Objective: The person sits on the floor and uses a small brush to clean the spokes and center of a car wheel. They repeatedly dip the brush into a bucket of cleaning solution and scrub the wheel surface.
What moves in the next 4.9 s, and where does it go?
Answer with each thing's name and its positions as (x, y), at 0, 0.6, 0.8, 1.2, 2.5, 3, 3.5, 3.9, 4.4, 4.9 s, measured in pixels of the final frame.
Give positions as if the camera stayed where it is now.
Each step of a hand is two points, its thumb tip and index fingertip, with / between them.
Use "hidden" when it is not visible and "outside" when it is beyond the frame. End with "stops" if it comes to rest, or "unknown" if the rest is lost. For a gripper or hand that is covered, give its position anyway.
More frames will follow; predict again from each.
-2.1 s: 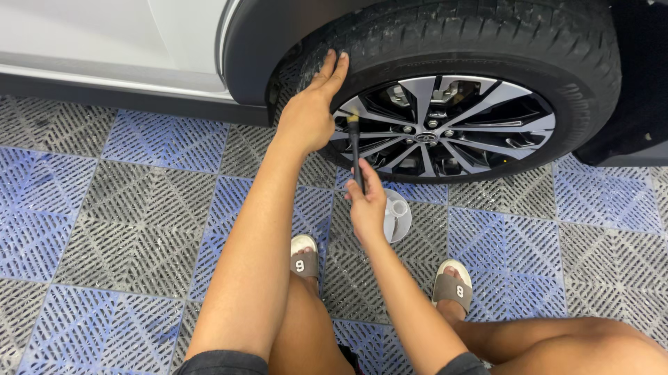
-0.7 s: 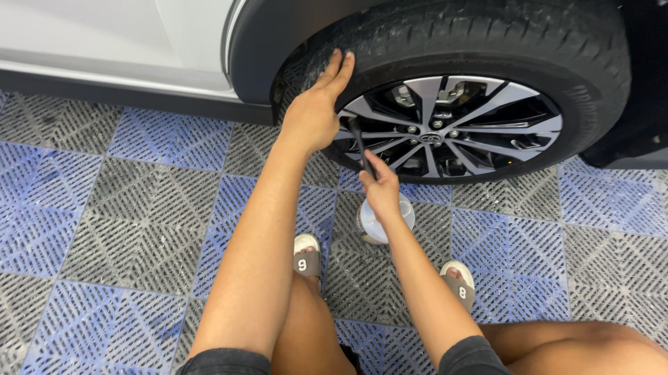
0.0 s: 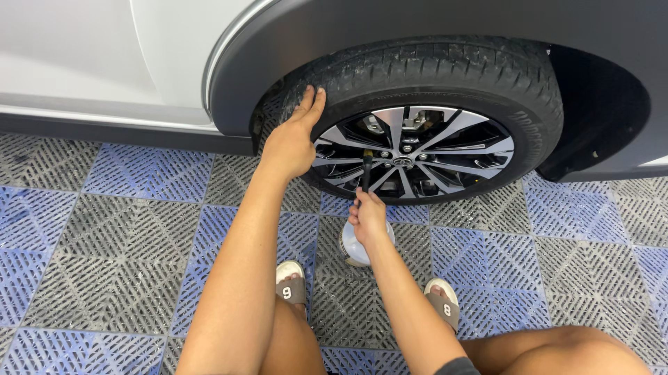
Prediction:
black detailing brush with yellow bristles: (365, 179) (384, 182) (386, 184) (371, 178) (336, 173) (337, 173) (335, 169) (384, 177) (390, 183) (396, 189)
right hand: (358, 189)/(359, 191) (373, 198)/(372, 191) (371, 198)/(379, 186) (358, 192)/(366, 182) (333, 201)/(338, 185) (332, 191)/(338, 175) (343, 185)/(343, 176) (389, 193)/(393, 182) (388, 199)/(390, 192) (403, 197)/(389, 190)

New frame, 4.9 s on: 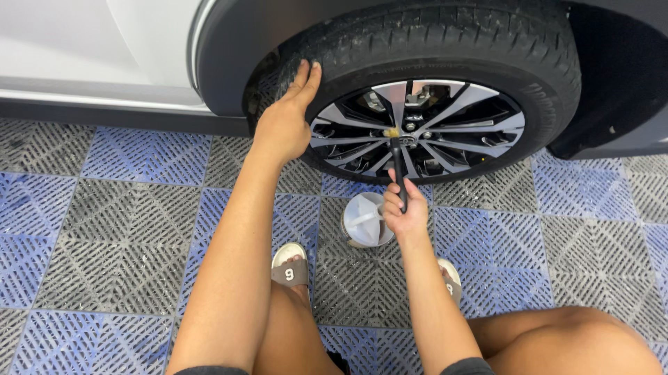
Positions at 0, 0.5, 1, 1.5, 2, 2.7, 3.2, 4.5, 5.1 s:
black detailing brush with yellow bristles: (399, 170) (418, 195) (381, 232) (397, 227) (389, 229) (391, 232) (416, 233) (384, 175) (350, 175)
small translucent plastic bucket with funnel top: (368, 220) (368, 220) (368, 220) (368, 220) (368, 220) (366, 234) (363, 245) stops
left hand: (293, 125)/(318, 65) (293, 123)/(317, 64) (286, 126)/(310, 67) (287, 107)/(297, 64) (319, 199)/(325, 185) (355, 237)/(350, 229) (328, 179)/(326, 176) (328, 124)/(311, 68) (316, 130)/(309, 66)
right hand: (406, 178)/(392, 170) (426, 211)/(432, 203) (375, 233)/(380, 224) (409, 220)/(404, 218) (388, 228)/(392, 224) (392, 232)/(393, 224) (429, 219)/(424, 220) (384, 188)/(386, 176) (344, 180)/(345, 170)

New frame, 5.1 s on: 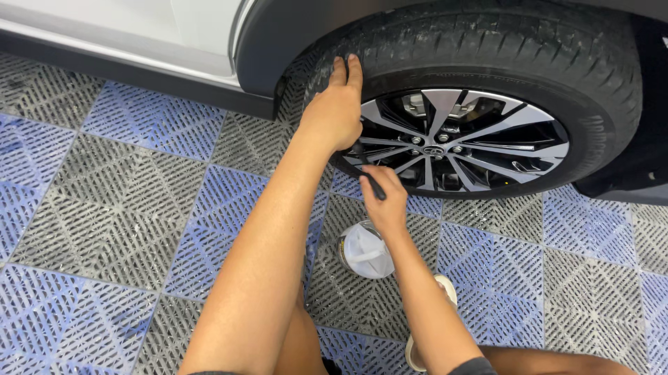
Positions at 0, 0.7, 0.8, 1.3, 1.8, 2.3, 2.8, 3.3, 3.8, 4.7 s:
black detailing brush with yellow bristles: (368, 175) (420, 178) (407, 176) (359, 171) (385, 178) (367, 177) (372, 174) (362, 173) (346, 176) (385, 178)
right hand: (362, 179)/(365, 169) (413, 187)/(418, 178) (401, 187)/(405, 178) (355, 185)/(356, 173) (381, 184)/(383, 174) (362, 184)/(364, 174) (366, 179)/(370, 168) (355, 183)/(359, 172) (343, 193)/(342, 183) (376, 196)/(378, 185)

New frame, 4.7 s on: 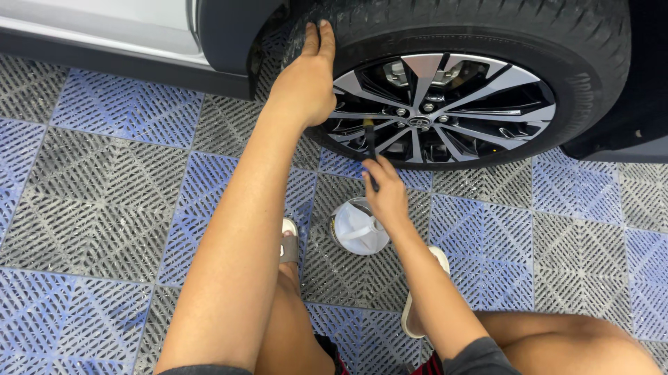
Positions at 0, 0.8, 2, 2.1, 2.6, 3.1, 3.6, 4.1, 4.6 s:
black detailing brush with yellow bristles: (372, 153) (384, 155) (345, 145) (341, 146) (366, 155) (362, 157) (332, 153) (346, 162) (356, 154)
right hand: (365, 172)/(366, 162) (371, 168)/(379, 163) (365, 154)/(355, 149) (359, 157)/(351, 150) (371, 166)/(371, 157) (356, 163)/(364, 152) (325, 167)/(328, 154) (337, 169)/(342, 161) (346, 165)/(350, 155)

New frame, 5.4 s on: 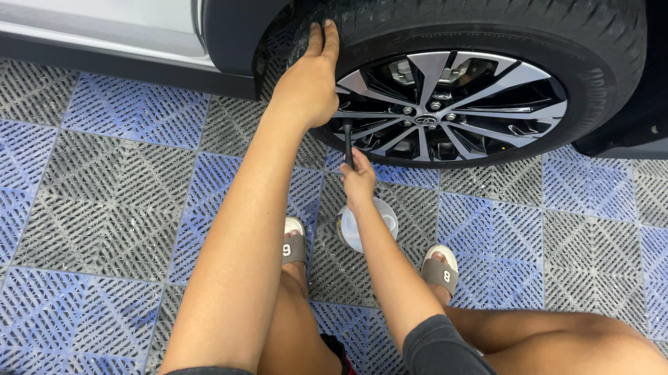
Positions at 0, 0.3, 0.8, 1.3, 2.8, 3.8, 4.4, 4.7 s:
black detailing brush with yellow bristles: (348, 147) (341, 151) (379, 150) (344, 148) (378, 148) (509, 181) (476, 228) (484, 230)
left hand: (314, 93)/(325, 20) (315, 94)/(324, 19) (315, 94)/(325, 22) (315, 93)/(324, 20) (319, 93)/(325, 20) (364, 99)/(353, 93) outside outside
right hand: (340, 162)/(348, 146) (338, 175)/(346, 153) (362, 166)/(380, 152) (339, 167)/(350, 145) (376, 163)/(383, 150) (486, 190)/(485, 184) (466, 238)/(470, 229) (472, 239)/(474, 226)

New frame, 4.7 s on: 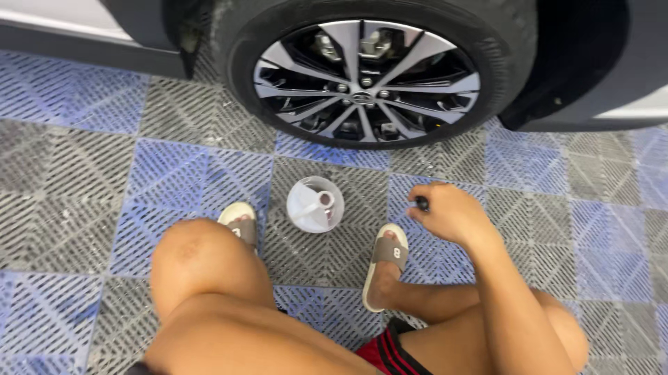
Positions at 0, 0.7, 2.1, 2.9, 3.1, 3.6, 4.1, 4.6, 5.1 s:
black detailing brush with yellow bristles: (421, 203) (367, 162) (309, 153) (295, 139) (284, 142) (298, 134) (333, 124) (328, 132) (329, 131)
left hand: (576, 333)/(599, 307) (279, 78)/outside (275, 72)/outside (269, 74)/outside (267, 72)/outside (261, 77)/outside (265, 77)/outside stops
right hand: (410, 212)/(413, 200) (360, 188)/(363, 171) (302, 153)/(300, 145) (291, 156)/(289, 143) (273, 159)/(274, 140) (297, 163)/(291, 149) (321, 152)/(318, 141) (328, 133)/(329, 134) (333, 129)/(324, 130)

